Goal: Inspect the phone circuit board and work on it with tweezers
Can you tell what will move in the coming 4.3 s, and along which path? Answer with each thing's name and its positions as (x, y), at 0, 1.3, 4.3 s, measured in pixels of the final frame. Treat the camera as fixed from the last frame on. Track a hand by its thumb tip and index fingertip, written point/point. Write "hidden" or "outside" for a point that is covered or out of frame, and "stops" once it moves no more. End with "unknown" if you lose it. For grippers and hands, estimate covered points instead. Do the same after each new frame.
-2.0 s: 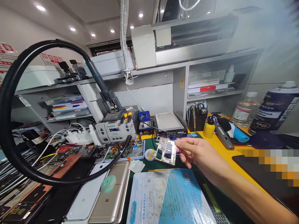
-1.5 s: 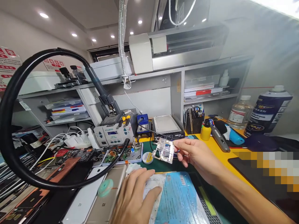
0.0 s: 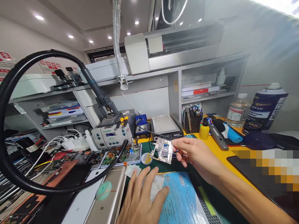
phone circuit board: (163, 150) (163, 152) (152, 183)
left hand: (165, 211)/(164, 188) (146, 210)/(153, 188) unknown
right hand: (170, 141)/(171, 147) (170, 143)/(171, 150) (154, 163)/(164, 173)

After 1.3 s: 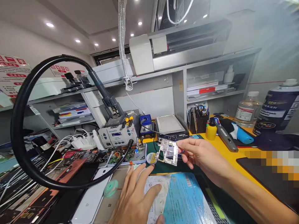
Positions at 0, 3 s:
phone circuit board: (168, 152) (158, 182)
right hand: (176, 144)/(176, 150) (160, 163)/(170, 173)

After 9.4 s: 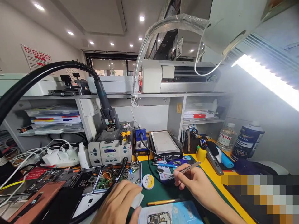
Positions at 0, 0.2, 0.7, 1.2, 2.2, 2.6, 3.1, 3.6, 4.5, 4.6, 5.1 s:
phone circuit board: (159, 219) (159, 219) (159, 219) (159, 219) (159, 219) (159, 219) (159, 219) (159, 219) (162, 222) (162, 221) (150, 200)
metal tweezers: (185, 170) (186, 171) (189, 169) (191, 168) (185, 179) (179, 183) (178, 184) (178, 188) (179, 185) (180, 185) (182, 180)
right hand: (173, 169)/(175, 178) (173, 169)/(174, 177) (175, 168)/(175, 175) (177, 165)/(177, 174) (175, 183)/(179, 191) (170, 191)/(175, 201) (171, 190)/(175, 202) (169, 195)/(175, 207) (171, 190)/(176, 201) (171, 191)/(176, 201) (173, 185)/(178, 193)

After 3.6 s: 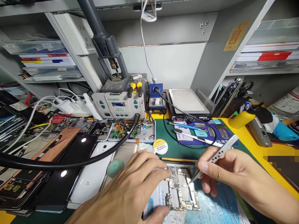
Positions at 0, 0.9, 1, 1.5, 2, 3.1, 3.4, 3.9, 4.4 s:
phone circuit board: (181, 188) (183, 187) (183, 187) (168, 163) (166, 159) (171, 166) (171, 167) (176, 174) (176, 174)
metal tweezers: (214, 159) (216, 156) (217, 156) (222, 150) (214, 167) (216, 173) (216, 174) (219, 163) (215, 165)
left hand: (159, 204)/(172, 176) (169, 202)/(176, 174) (169, 201)/(177, 174) (159, 176)/(160, 149) (153, 170)/(156, 147) (155, 179)/(164, 159) (155, 178)/(165, 158) (157, 181)/(170, 165) (160, 183)/(171, 166)
right hand: (198, 164)/(203, 176) (201, 159)/(205, 171) (201, 161)/(206, 172) (206, 154)/(210, 164) (194, 179)/(207, 191) (194, 184)/(206, 200) (194, 188)/(205, 199) (196, 172)/(202, 181) (190, 173)/(194, 184)

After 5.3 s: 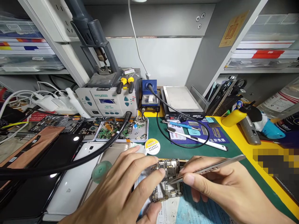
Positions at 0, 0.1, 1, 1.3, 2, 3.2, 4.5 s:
left hand: (147, 188)/(163, 172) (149, 190)/(165, 174) (150, 191)/(163, 171) (150, 191)/(163, 171) (150, 190)/(162, 170) (150, 193)/(163, 170) (150, 194)/(163, 167)
right hand: (180, 175)/(180, 179) (183, 177)/(181, 176) (185, 180)/(184, 180) (184, 177)/(183, 177) (185, 177)/(184, 176) stops

